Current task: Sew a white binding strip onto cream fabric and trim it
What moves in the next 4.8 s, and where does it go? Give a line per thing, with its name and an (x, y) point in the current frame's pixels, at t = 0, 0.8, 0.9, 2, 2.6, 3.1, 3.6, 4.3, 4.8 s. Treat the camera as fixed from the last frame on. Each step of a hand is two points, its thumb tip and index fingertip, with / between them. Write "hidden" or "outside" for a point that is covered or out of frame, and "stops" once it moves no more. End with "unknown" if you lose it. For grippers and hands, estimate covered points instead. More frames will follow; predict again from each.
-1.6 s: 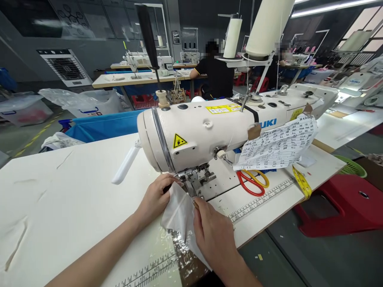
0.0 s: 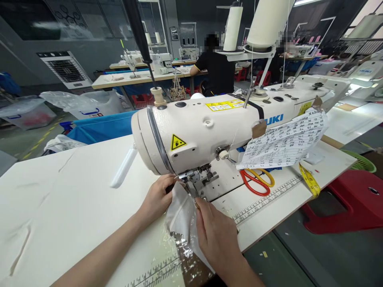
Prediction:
wooden-handled awl: (196, 205) (196, 205) (196, 205) (209, 253) (214, 251) (210, 236) (201, 228) (192, 215) (198, 226)
cream fabric piece: (183, 215) (184, 217) (183, 217) (190, 248) (197, 252) (197, 245) (195, 236) (185, 217) (186, 210)
left hand: (180, 184)/(183, 187) (181, 185)/(182, 185) (182, 186)/(183, 185) (179, 198)/(189, 192) (183, 208)/(189, 191) (185, 212)/(191, 191) (187, 220)/(193, 197) (181, 204)/(185, 188) (187, 209)/(188, 196)
right hand: (201, 211)/(194, 200) (202, 210)/(195, 199) (202, 211)/(195, 199) (215, 256)/(206, 245) (223, 262)/(209, 244) (217, 245)/(204, 231) (212, 236)/(199, 226) (200, 221)/(191, 215) (202, 230)/(193, 227)

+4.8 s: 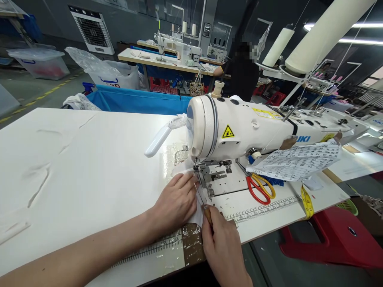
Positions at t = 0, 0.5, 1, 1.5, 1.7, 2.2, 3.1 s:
wooden-handled awl: (206, 211) (229, 220) (232, 221) (231, 221) (227, 223) (201, 212) (215, 239)
cream fabric piece: (196, 195) (188, 171) (185, 165) (183, 162) (183, 160) (182, 156) (181, 153)
left hand: (197, 195)/(198, 184) (199, 198)/(201, 183) (196, 203)/(201, 185) (197, 203)/(200, 185) (196, 199)/(200, 182) (193, 191)/(198, 180) (186, 180)/(192, 173)
right hand: (211, 215)/(201, 211) (225, 221)/(218, 216) (226, 220)/(220, 215) (230, 220)/(229, 205) (226, 222)/(220, 212) (199, 206)/(193, 198) (210, 247)/(204, 227)

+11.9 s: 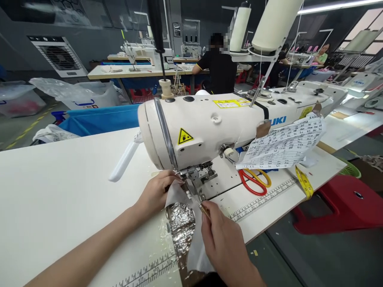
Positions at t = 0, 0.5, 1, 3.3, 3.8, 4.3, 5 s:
wooden-handled awl: (204, 210) (196, 202) (194, 200) hidden hidden (218, 243) (205, 221)
cream fabric piece: (193, 219) (190, 216) (190, 220) (210, 250) (207, 267) (196, 260) (188, 242)
left hand: (180, 181)/(182, 185) (181, 182)/(183, 184) (181, 182)/(180, 183) (173, 200)/(186, 187) (177, 196)/(186, 184) (175, 194)/(186, 186) (174, 194)/(184, 185)
right hand: (207, 216)/(200, 205) (199, 208)/(193, 197) (197, 205)/(192, 194) unknown

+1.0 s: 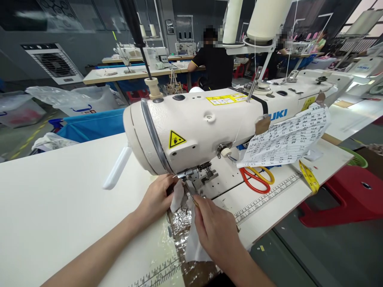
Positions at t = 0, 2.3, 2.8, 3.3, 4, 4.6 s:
wooden-handled awl: (195, 203) hidden hidden (221, 246) (207, 224) (203, 219)
cream fabric piece: (191, 223) (214, 253) (211, 272) (200, 265) (190, 247) (189, 242)
left hand: (180, 185)/(180, 185) (173, 203)/(186, 189) (178, 199)/(186, 186) stops

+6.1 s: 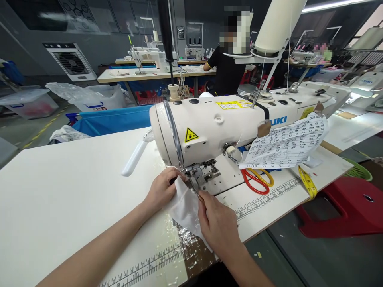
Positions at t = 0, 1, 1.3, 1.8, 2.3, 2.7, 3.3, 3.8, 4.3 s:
wooden-handled awl: (200, 198) (198, 196) (198, 196) (198, 194) (197, 193) (209, 228) (216, 240) (212, 226) (206, 223)
cream fabric piece: (186, 209) (186, 209) (185, 207) (185, 207) (186, 208) (190, 227) (198, 239) (201, 237) (200, 228)
left hand: (182, 177)/(184, 181) (181, 178)/(183, 180) (180, 179)/(183, 179) (180, 179)/(181, 180) (181, 179)/(182, 181) (181, 190)/(192, 186) (186, 199)/(195, 188) (189, 201)/(194, 185) (191, 208)/(195, 189)
right hand: (203, 201)/(197, 192) (202, 201)/(197, 193) (201, 201)/(197, 192) (200, 202)/(197, 192) (201, 200)/(197, 191) (213, 234)/(205, 220) (223, 246)/(212, 230) (221, 233)/(209, 222) (215, 229)/(204, 222)

